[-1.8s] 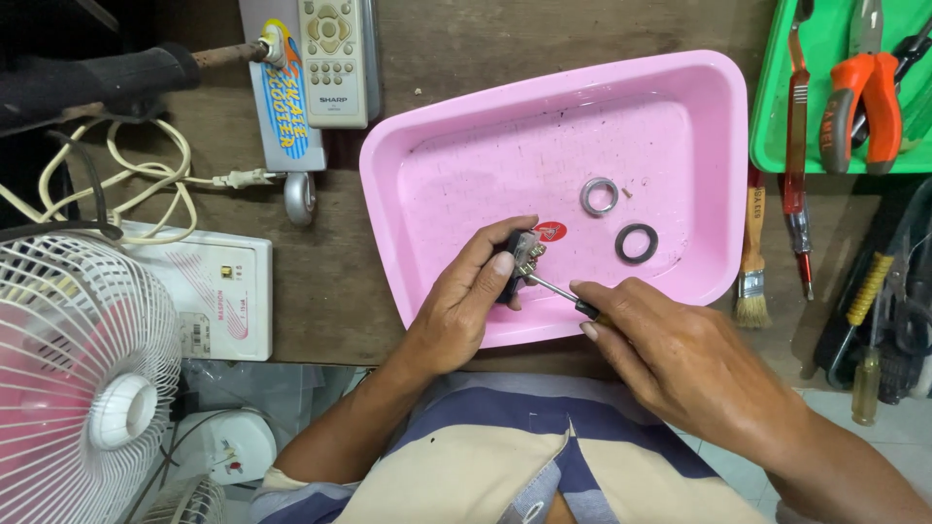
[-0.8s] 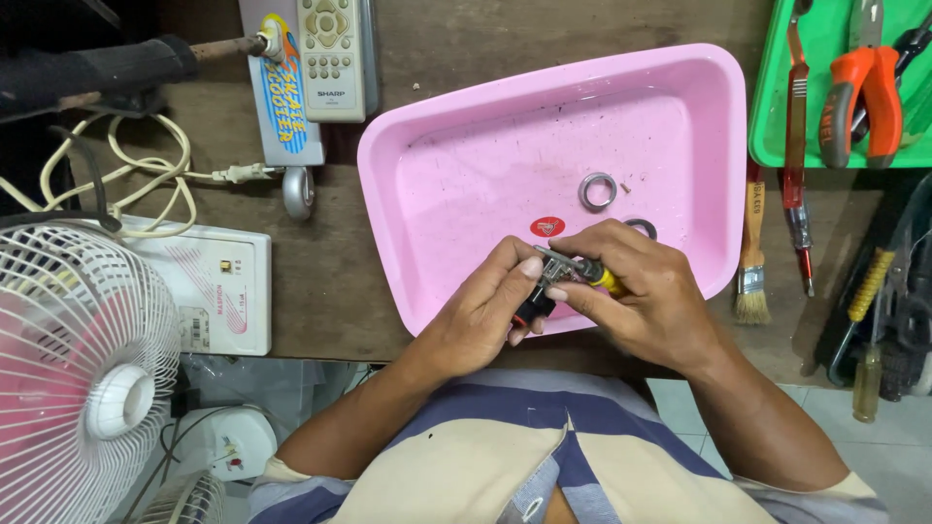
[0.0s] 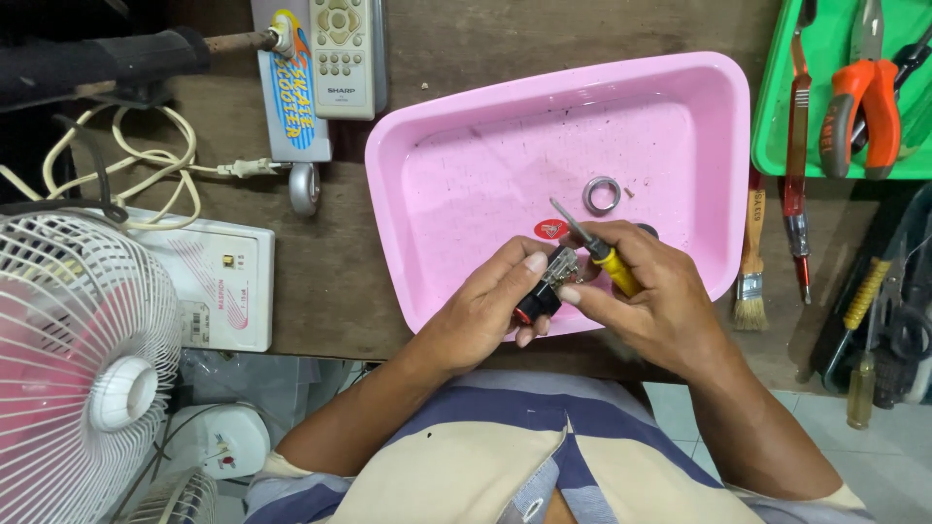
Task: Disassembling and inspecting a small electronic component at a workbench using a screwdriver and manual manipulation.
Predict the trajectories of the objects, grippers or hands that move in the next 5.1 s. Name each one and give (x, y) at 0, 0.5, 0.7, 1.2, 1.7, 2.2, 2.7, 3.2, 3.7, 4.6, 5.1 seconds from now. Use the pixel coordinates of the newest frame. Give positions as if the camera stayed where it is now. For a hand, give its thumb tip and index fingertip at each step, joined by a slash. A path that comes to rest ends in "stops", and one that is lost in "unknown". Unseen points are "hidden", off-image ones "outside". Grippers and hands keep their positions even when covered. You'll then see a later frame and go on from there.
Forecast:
black and clear push-button switch: (546, 285) (520, 262) (522, 262) (518, 261) (508, 255) (504, 254) stops
yellow-handled screwdriver: (603, 255) (614, 295) (599, 303) (591, 301) (580, 291) (572, 290) (576, 286) (571, 281) (579, 289) (571, 286) (569, 286)
left hand: (536, 258)/(567, 257) (514, 234)/(546, 234) (514, 236)/(542, 234) (513, 239)/(539, 231) (502, 241)/(524, 228) (497, 238)/(521, 226) (492, 236)/(512, 215) stops
right hand: (568, 286)/(576, 232) (629, 329)/(614, 273) (617, 334)/(601, 279) (608, 331)/(588, 275) (595, 305)/(566, 277) (586, 315)/(564, 271) (581, 309)/(573, 262) (578, 286)/(571, 266) (578, 310)/(569, 265) (561, 296)/(574, 266) (552, 298)/(573, 269)

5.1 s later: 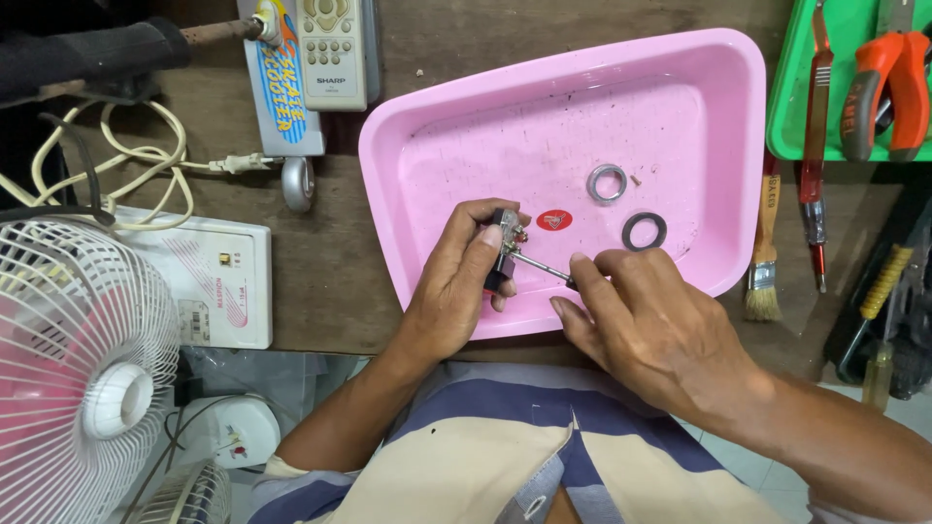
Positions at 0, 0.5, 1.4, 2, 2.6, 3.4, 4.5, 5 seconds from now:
yellow-handled screwdriver: (575, 281) (559, 270) (563, 275) (573, 282) (579, 280) (572, 274) (582, 275) (580, 271)
right hand: (558, 293)/(579, 263) (584, 276)/(567, 267) (593, 296)/(564, 262) (570, 295)/(576, 262) (571, 291)/(586, 253) (576, 282)/(573, 253) (562, 287)/(588, 247) (582, 279)/(592, 254)

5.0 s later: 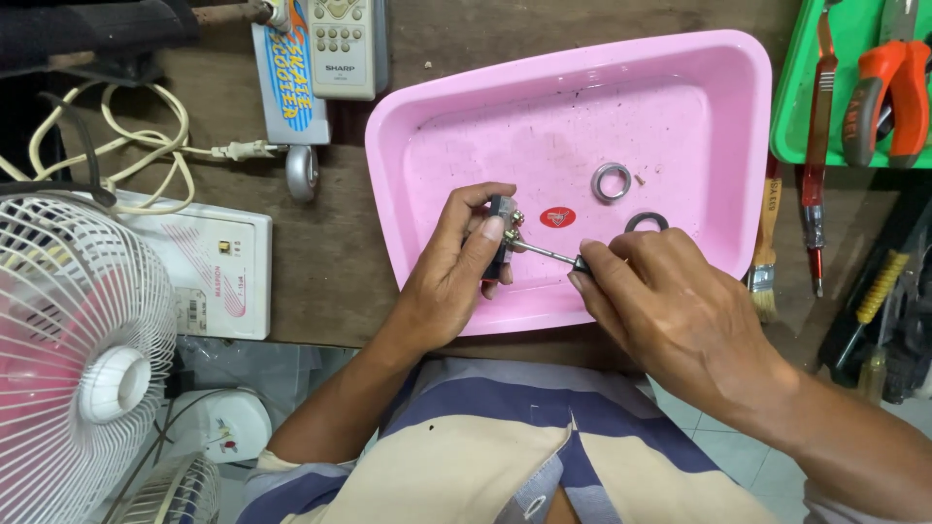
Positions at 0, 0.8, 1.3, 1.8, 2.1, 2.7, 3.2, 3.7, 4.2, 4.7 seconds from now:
black and clear push-button switch: (501, 236) (521, 235) (565, 227) (575, 209) (575, 212) (566, 210) (567, 213) (581, 234) (575, 223) (576, 232)
yellow-handled screwdriver: (581, 265) (603, 266) (646, 269) (655, 249) (651, 243) (651, 238) (679, 262) (636, 248) (648, 234) (635, 219)
left hand: (493, 221)/(512, 191) (515, 228)/(530, 192) (563, 221)/(572, 185) (576, 200)/(581, 171) (581, 206)/(579, 170) (574, 205)/(571, 169) (573, 207)/(570, 169) (584, 234)/(587, 186) (583, 233)/(581, 177) (593, 255)/(584, 191)
right hand: (583, 273)/(594, 249) (607, 279)/(619, 257) (637, 282)/(653, 249) (654, 260)/(667, 237) (665, 250)/(669, 246) (660, 244)/(659, 249) (641, 254)/(665, 231) (603, 249)/(601, 247) (614, 233)/(609, 217) (595, 227)/(592, 195)

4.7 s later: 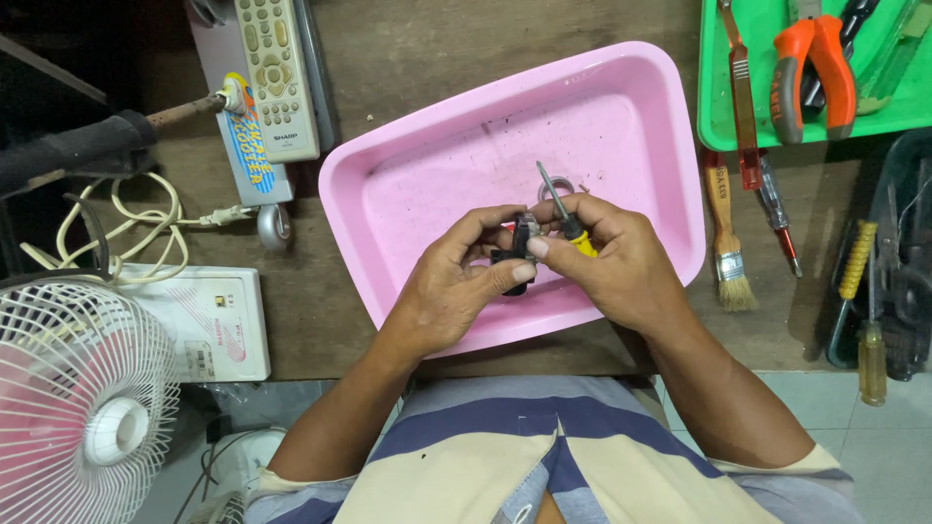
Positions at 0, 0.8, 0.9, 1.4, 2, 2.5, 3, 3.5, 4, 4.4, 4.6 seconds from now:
black and clear push-button switch: (520, 250) (478, 239) (479, 240) (485, 250) (486, 254) (478, 258) (477, 256) (473, 253) stops
yellow-handled screwdriver: (574, 231) (574, 271) (574, 273) (570, 289) (567, 287) (563, 274) (560, 263) stops
left hand: (532, 271)/(524, 212) (469, 237)/(490, 209) (470, 240)/(492, 211) (475, 252)/(499, 214) (481, 256)/(497, 220) (481, 258)/(488, 224) (482, 255)/(488, 228) (480, 251)/(483, 228) (478, 250)/(476, 222) stops
right hand: (536, 243)/(533, 214) (572, 286)/(560, 244) (570, 298)/(562, 256) (568, 308)/(568, 273) (567, 306)/(565, 275) (579, 288)/(561, 262) (574, 282)/(561, 255) (568, 274)/(561, 253) (562, 274)/(561, 245) (567, 274)/(558, 262) (568, 274)/(560, 260)

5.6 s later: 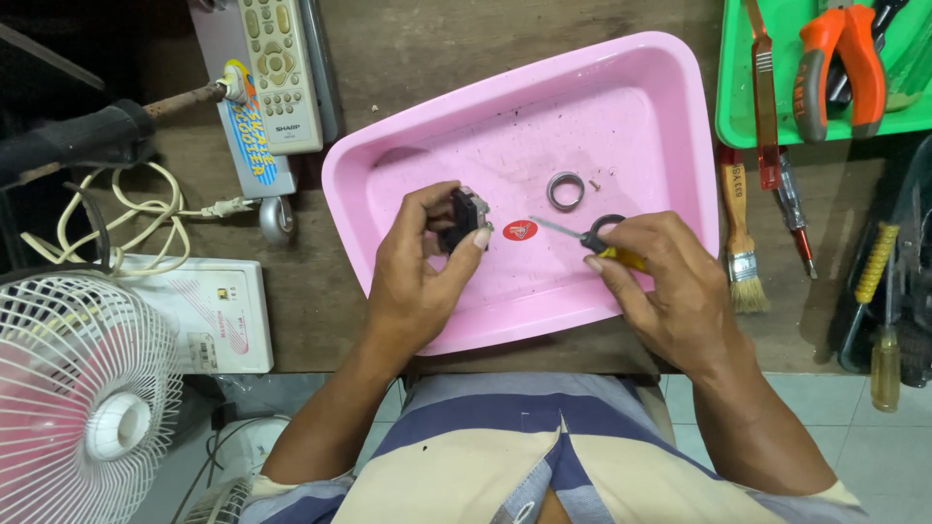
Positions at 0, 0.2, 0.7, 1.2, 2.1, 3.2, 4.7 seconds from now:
black and clear push-button switch: (463, 221) (464, 218) (493, 217) (477, 223) (488, 245) (486, 253) (494, 233)
yellow-handled screwdriver: (599, 245) (624, 223) (624, 203) (613, 217) stops
red and clear tester screwdriver: (792, 214) (792, 214) (792, 214) (794, 200) (647, 325) (589, 325) (597, 279)
left hand: (478, 237)/(460, 188) (477, 228)/(456, 176) (496, 224)/(495, 176) (470, 215)/(497, 180) (480, 243)/(503, 199) (488, 255)/(490, 216) (472, 212)/(511, 189)
right hand: (593, 259)/(599, 235) (616, 234)/(628, 215) (621, 220)/(634, 210) (793, 206)/(809, 181) (657, 348)/(715, 327) (580, 340)/(587, 313) (598, 293)/(604, 275)

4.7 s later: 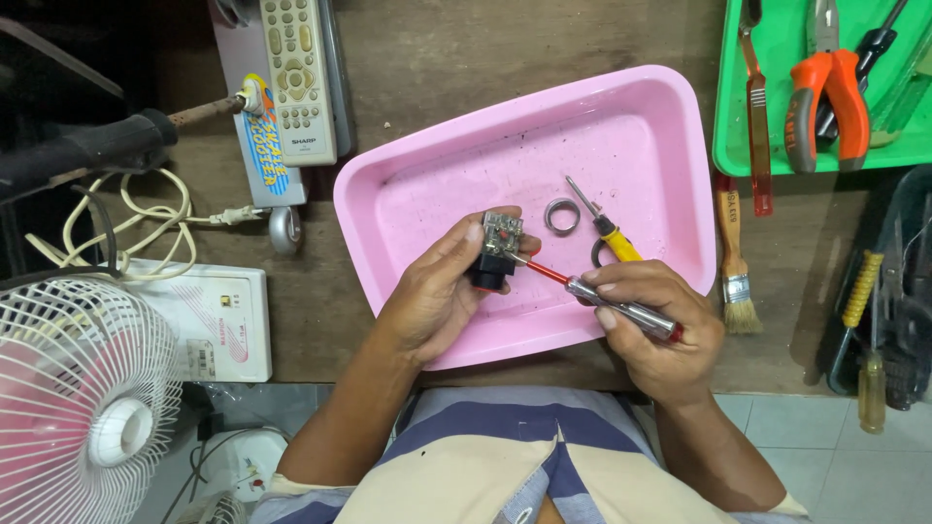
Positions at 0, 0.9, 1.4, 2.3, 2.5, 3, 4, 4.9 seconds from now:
black and clear push-button switch: (497, 249) (489, 249) (493, 248) (487, 248) (491, 250) (492, 251) (505, 278) (486, 262)
red and clear tester screwdriver: (597, 297) (569, 295) (562, 300) (553, 292) (549, 288) (553, 285) (515, 306) (545, 210)
left hand: (477, 228)/(514, 207) (469, 255)/(492, 208) (478, 256)/(489, 207) (465, 259)/(483, 207) (469, 261)/(487, 210) (469, 261)/(492, 210) (490, 278)/(520, 249) (467, 275)/(487, 222)
right hand: (597, 310)/(603, 293) (570, 311)/(581, 290) (568, 316)/(568, 284) (559, 302)/(542, 277) (545, 296)/(528, 273) (551, 294)/(531, 275) (517, 299)/(498, 281) (544, 214)/(542, 201)

